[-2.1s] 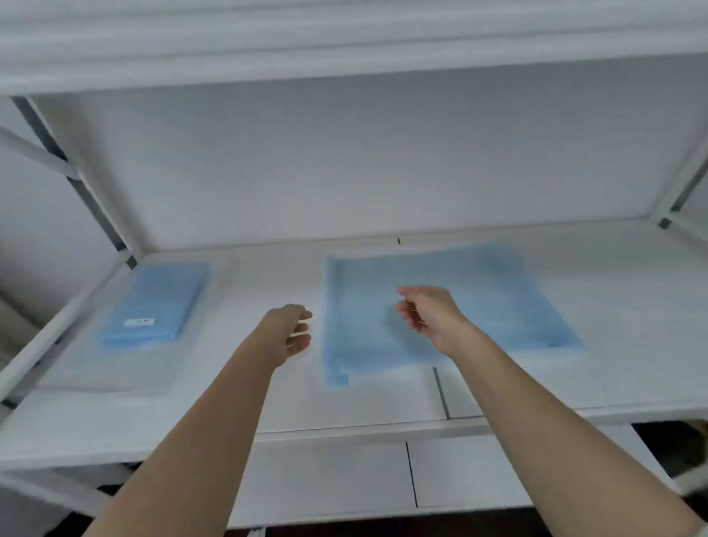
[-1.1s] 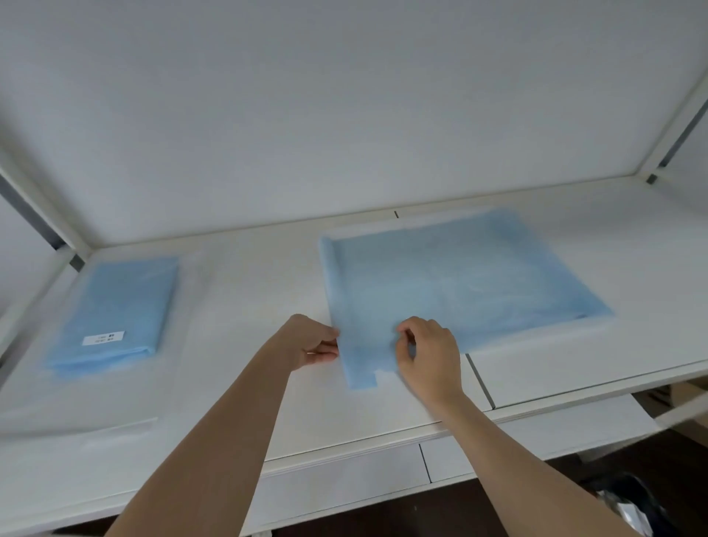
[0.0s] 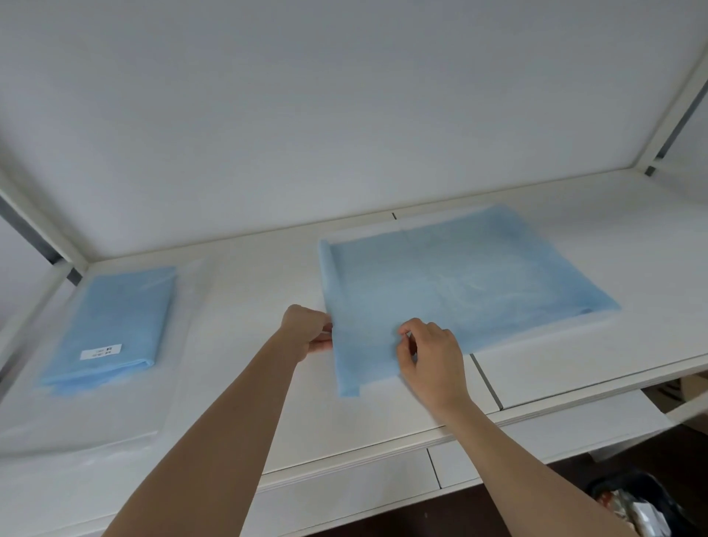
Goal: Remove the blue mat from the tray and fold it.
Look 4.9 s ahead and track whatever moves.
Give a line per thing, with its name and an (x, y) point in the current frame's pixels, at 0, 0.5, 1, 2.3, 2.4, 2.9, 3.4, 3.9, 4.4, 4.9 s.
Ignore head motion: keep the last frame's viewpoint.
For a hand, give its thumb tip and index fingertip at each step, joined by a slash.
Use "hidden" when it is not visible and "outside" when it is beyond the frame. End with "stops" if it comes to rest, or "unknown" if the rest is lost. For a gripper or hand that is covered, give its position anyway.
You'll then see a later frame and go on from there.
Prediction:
left hand: (334, 323)/(335, 324) (340, 315)/(336, 320) (333, 315)/(326, 312) (326, 289)/(328, 297) (328, 292)/(326, 296) (330, 293)/(323, 290) (331, 266)/(325, 273) (321, 265)/(318, 271) (325, 268)/(319, 270) (323, 265)/(312, 262)
right hand: (408, 340)/(403, 339) (410, 342)/(405, 340) (409, 343)/(405, 342) (393, 318)/(387, 296) (392, 314)/(387, 298) (404, 307)/(393, 301) (406, 302)/(394, 303) (405, 297)/(390, 296) stops

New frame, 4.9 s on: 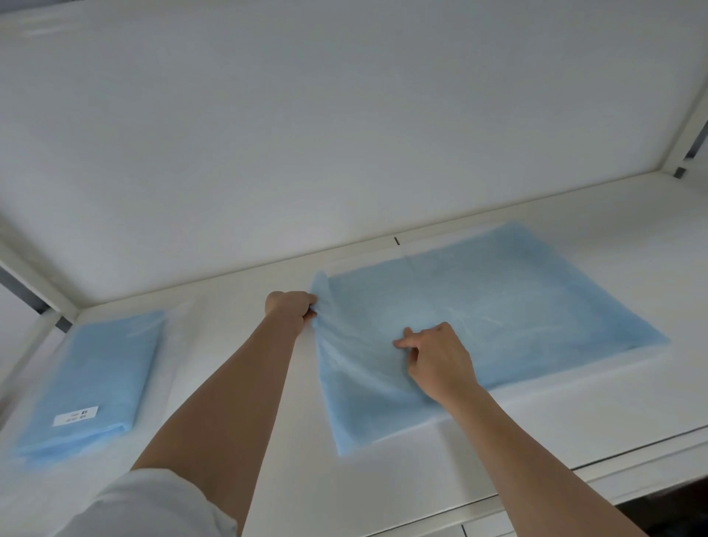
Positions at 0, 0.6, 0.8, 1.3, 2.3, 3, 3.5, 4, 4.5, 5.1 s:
blue mat: (465, 323) (465, 324) (465, 325) (460, 325) (448, 325) (440, 325) (436, 327) (439, 326) stops
left hand: (318, 302)/(306, 300) (325, 292)/(315, 298) (320, 302)/(312, 301) (314, 279)/(296, 280) (420, 294)/(406, 287) (568, 312)/(546, 305) (573, 320)/(537, 303) (574, 321)/(537, 303) (578, 321)/(544, 302) (556, 291)/(536, 278)
right hand: (410, 334)/(394, 333) (409, 334)/(393, 332) (409, 333)/(393, 332) (410, 337)/(393, 331) (564, 294)/(548, 278) (637, 312)/(652, 332) (632, 315)/(641, 329) (634, 307)/(649, 317) (630, 296)/(634, 315) (622, 281)/(612, 295)

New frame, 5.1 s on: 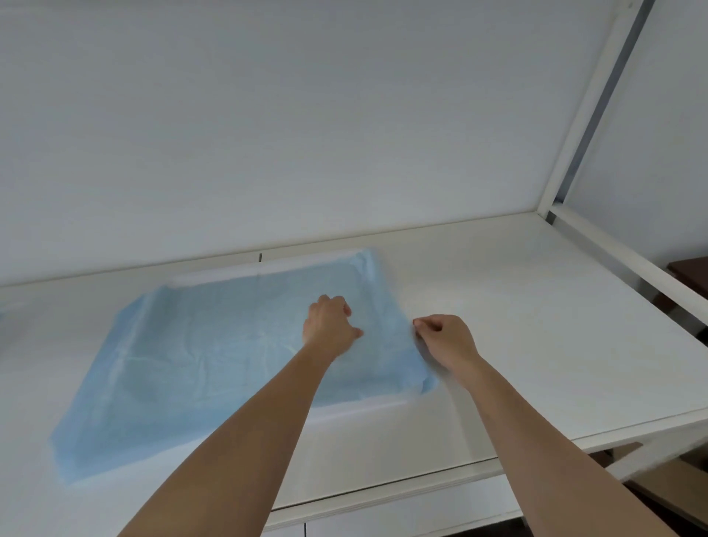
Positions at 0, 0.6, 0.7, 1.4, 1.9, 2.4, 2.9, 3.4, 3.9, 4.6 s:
blue mat: (249, 352) (248, 351) (249, 352) (250, 353) (251, 351) (252, 351) (258, 351) (260, 348) (271, 341) (270, 344)
left hand: (360, 326)/(348, 311) (366, 339)/(352, 302) (365, 339)/(352, 302) (352, 314)/(347, 279) (352, 328)/(343, 277) (352, 330)/(346, 282) (353, 331)/(346, 283) (351, 328)/(343, 281) (249, 307)/(232, 292) (112, 392)/(85, 401)
right hand: (418, 322)/(410, 334) (400, 315)/(401, 321) (402, 312)/(401, 316) (400, 284)/(394, 285) (389, 283)/(389, 286) (386, 269)/(383, 273) (377, 269)/(375, 272) (388, 256)/(385, 247) (403, 293)/(400, 278) (249, 351)/(232, 349)

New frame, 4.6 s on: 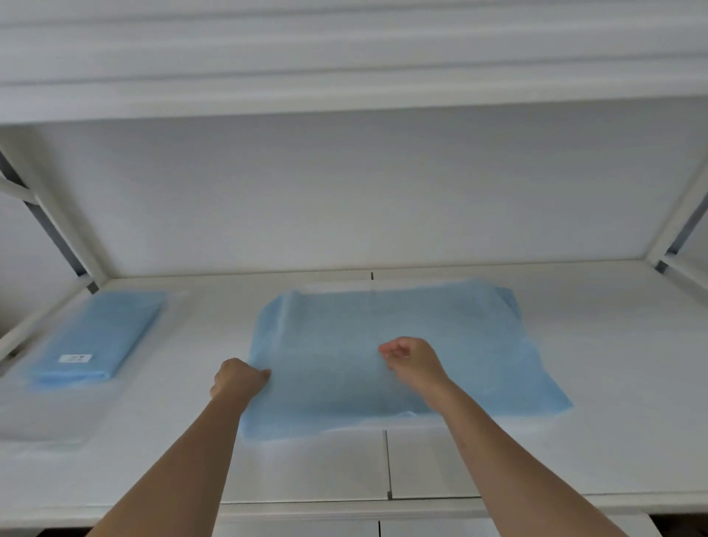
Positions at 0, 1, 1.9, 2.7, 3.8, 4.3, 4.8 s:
blue mat: (389, 354) (431, 355) (419, 356) (514, 333) (591, 350) stops
translucent white plastic tray: (382, 354) (382, 354) (382, 354) (382, 354) (395, 352) (328, 347) (262, 350)
left hand: (271, 374)/(246, 378) (385, 325)/(378, 323) (405, 338)/(389, 346) (554, 284)/(546, 287) (424, 353)/(389, 352) (356, 355)/(328, 356) (276, 364)/(255, 363)
right hand: (389, 356)/(378, 352) (421, 331)/(417, 334) (509, 348)/(508, 336) (632, 305)/(646, 282) (511, 370)/(513, 347) (447, 357)/(448, 337) (366, 354)/(372, 339)

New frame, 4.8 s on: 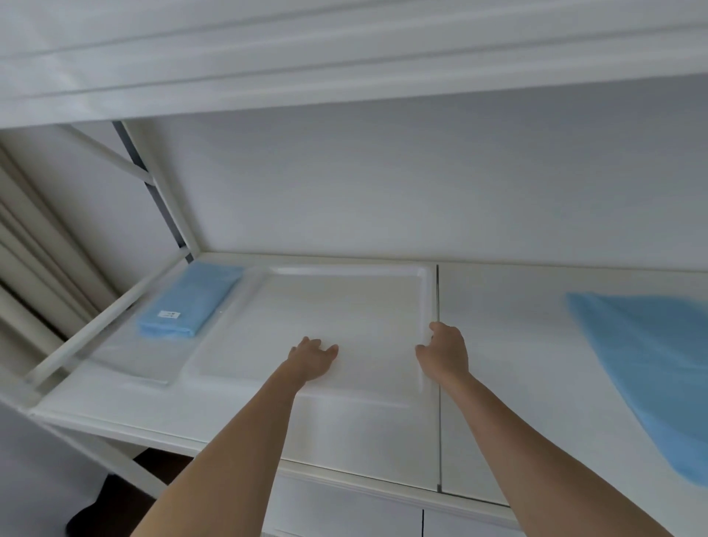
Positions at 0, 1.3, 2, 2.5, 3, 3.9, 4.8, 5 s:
blue mat: (658, 365) (658, 365) (661, 391) (579, 398) (556, 399) (565, 397) (575, 400) (578, 403)
translucent white plastic tray: (323, 329) (341, 333) stops
left hand: (336, 343)/(316, 340) (517, 320)/(490, 320) (617, 373)/(609, 369) (549, 367)/(533, 362) (611, 372)/(596, 373) (645, 387)/(648, 394) (613, 351)/(618, 351) (603, 352)/(601, 345)
right hand: (424, 346)/(431, 332) (610, 353)/(607, 336) outside outside outside (705, 377)/(690, 356) (672, 367)/(648, 338) outside/(693, 346)

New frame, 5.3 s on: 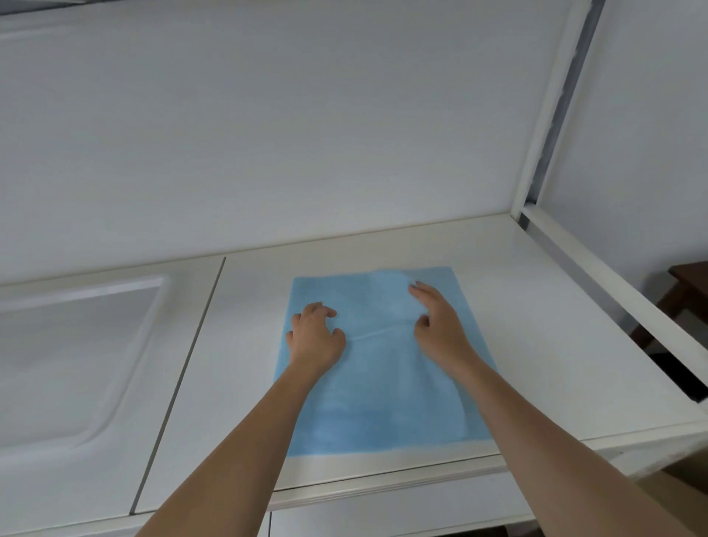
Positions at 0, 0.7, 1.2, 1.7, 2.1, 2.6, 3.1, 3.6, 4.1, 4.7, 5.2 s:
blue mat: (382, 357) (394, 357) (393, 356) (393, 357) (394, 360) (398, 358) (394, 364) (394, 389) (409, 430) (404, 372) (408, 344)
left hand: (334, 326)/(332, 309) (360, 341)/(341, 310) (359, 338)/(340, 310) (335, 328)/(322, 309) (330, 340)/(318, 315) (317, 359)/(300, 360) (312, 393)/(303, 393) (334, 489)/(323, 425) (308, 487)/(303, 475) (310, 341)/(315, 334) (326, 334)/(330, 334)
right hand: (427, 322)/(412, 287) (432, 294)/(430, 278) (444, 296)/(443, 277) (451, 319)/(445, 305) (463, 326)/(460, 305) (473, 328)/(472, 306) (480, 364)/(469, 349) (463, 499)/(469, 405) (522, 463)/(510, 454) (498, 340)/(498, 347) (489, 305)/(511, 322)

